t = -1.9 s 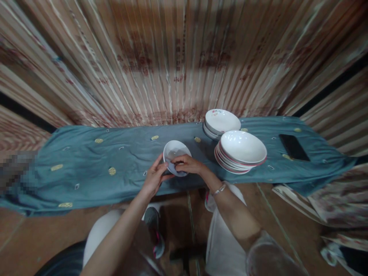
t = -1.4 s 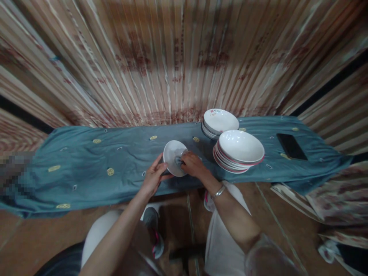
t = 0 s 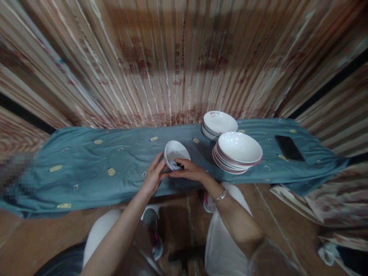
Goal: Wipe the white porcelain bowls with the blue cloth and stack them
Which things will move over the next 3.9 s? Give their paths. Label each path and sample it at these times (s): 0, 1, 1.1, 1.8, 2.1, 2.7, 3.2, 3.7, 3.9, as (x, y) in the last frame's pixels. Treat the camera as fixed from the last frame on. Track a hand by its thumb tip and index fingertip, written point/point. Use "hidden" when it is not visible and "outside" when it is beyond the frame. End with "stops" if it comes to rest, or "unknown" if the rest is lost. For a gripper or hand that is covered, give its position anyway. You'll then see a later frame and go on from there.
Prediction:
small white porcelain bowl with blue flower: (177, 156) (180, 166) (179, 164) (171, 152) (167, 152) (170, 151) (164, 156) (172, 155) (171, 155)
light blue cloth: (177, 164) (189, 148) (194, 142) (170, 155) (167, 146) (165, 149) (179, 150) (182, 140) (177, 138)
left hand: (167, 160)/(162, 152) (172, 159)/(169, 160) (172, 158)/(168, 162) (162, 150)/(163, 151) (159, 149)/(160, 151) (161, 154)/(161, 154) (150, 153)/(156, 154) (161, 156)/(161, 154) (161, 155)/(163, 155)
right hand: (170, 174)/(171, 170) (186, 152)/(186, 150) (193, 141)/(191, 143) (159, 171)/(158, 154) (167, 150)/(166, 138) (161, 158)/(158, 145) (178, 144)/(174, 142) (182, 138)/(178, 134) (179, 139)/(175, 132)

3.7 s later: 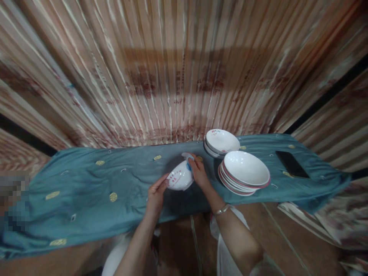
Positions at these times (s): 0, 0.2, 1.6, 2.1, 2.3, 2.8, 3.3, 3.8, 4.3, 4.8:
small white porcelain bowl with blue flower: (180, 176) (179, 177) (171, 172) (172, 175) (173, 173) (172, 172) (172, 173) (171, 175) (172, 174) (179, 172)
light blue cloth: (189, 159) (184, 158) (165, 173) (180, 162) (187, 170) (168, 172) (168, 173) (180, 164) (187, 174) (189, 158)
left hand: (170, 179)/(168, 175) (169, 178)/(170, 176) (161, 177)/(162, 174) (163, 174)/(165, 175) (161, 174)/(163, 175) (160, 174)/(162, 173) (160, 174)/(162, 173) (159, 175)/(162, 175) (159, 176)/(163, 176) (172, 184)/(171, 177)
right hand: (189, 158)/(184, 154) (186, 160)/(181, 152) (161, 186)/(154, 173) (182, 164)/(177, 155) (186, 161)/(180, 158) (168, 182)/(162, 169) (167, 180)/(162, 166) (181, 167)/(178, 156) (186, 166)/(181, 162) (190, 159)/(185, 151)

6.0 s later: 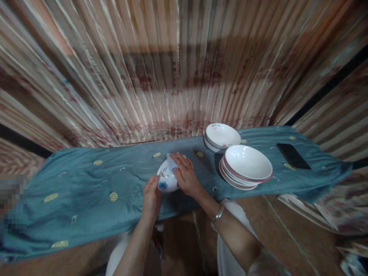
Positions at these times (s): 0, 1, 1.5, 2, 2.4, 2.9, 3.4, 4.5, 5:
small white porcelain bowl with blue flower: (169, 176) (168, 175) (167, 176) (169, 174) (174, 170) (172, 171) (169, 171) (159, 170) (162, 168)
light blue cloth: (173, 163) (166, 172) (171, 165) (180, 160) (186, 157) (179, 157) (172, 163) (166, 182) (165, 177)
left hand: (161, 175)/(161, 177) (160, 176)/(160, 176) (160, 176)/(160, 175) (157, 176)/(157, 176) (164, 177)/(165, 175) (165, 174)/(164, 172) (166, 174)/(164, 171) (152, 171)/(155, 165) (149, 172)/(157, 169)
right hand: (175, 169)/(169, 156) (167, 182)/(162, 167) (172, 170)/(168, 157) unknown

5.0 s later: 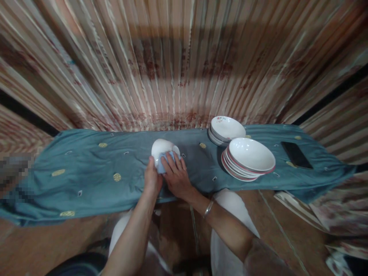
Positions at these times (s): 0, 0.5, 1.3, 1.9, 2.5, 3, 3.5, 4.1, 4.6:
small white porcelain bowl with blue flower: (164, 154) (170, 156) (168, 154) (161, 153) (169, 156) (173, 157) (169, 156) (172, 156) (177, 157)
light blue cloth: (167, 162) (170, 153) (171, 158) (171, 161) (179, 163) (188, 158) (179, 161) (177, 150) (181, 145)
left hand: (152, 156)/(160, 154) (166, 157)/(169, 157) (156, 152)/(161, 148) (150, 152)/(155, 146) (162, 153)/(166, 150) (166, 155)/(169, 152) (160, 155)/(165, 150) (160, 154)/(168, 151) (168, 156)/(172, 156)
right hand: (163, 174)/(161, 159) (171, 156)/(171, 142) unknown

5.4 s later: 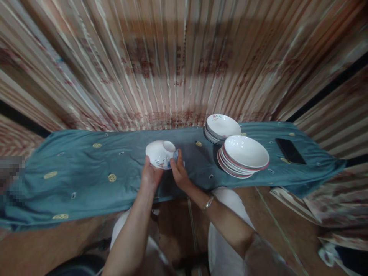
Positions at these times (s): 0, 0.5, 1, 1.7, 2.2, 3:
small white porcelain bowl with blue flower: (160, 154) (161, 152) (172, 154) (166, 154) (174, 153) (181, 151)
light blue cloth: (175, 159) (168, 160) (177, 147) (180, 157) (194, 151) (191, 158)
left hand: (147, 155)/(153, 147) (148, 156)/(158, 151) (163, 154)/(166, 155) (155, 154)/(161, 146) (164, 152)/(171, 145) (172, 150)/(177, 147)
right hand: (170, 160)/(178, 150) (152, 188)/(153, 166) (166, 163)/(159, 151) (176, 162)/(182, 150) (192, 157)/(191, 145) (188, 170)/(182, 155)

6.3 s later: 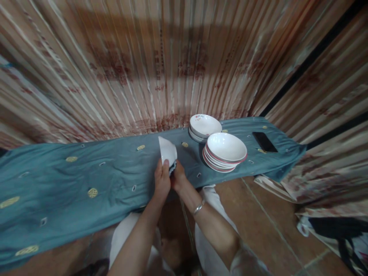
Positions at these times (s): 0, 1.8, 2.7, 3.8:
small white porcelain bowl with blue flower: (168, 153) (170, 158) (160, 156) (157, 155)
light blue cloth: hidden (185, 163) (170, 175) (161, 160)
left hand: (167, 160)/(171, 158) (155, 160)/(164, 158) (146, 156)/(156, 149) (152, 158)/(157, 156)

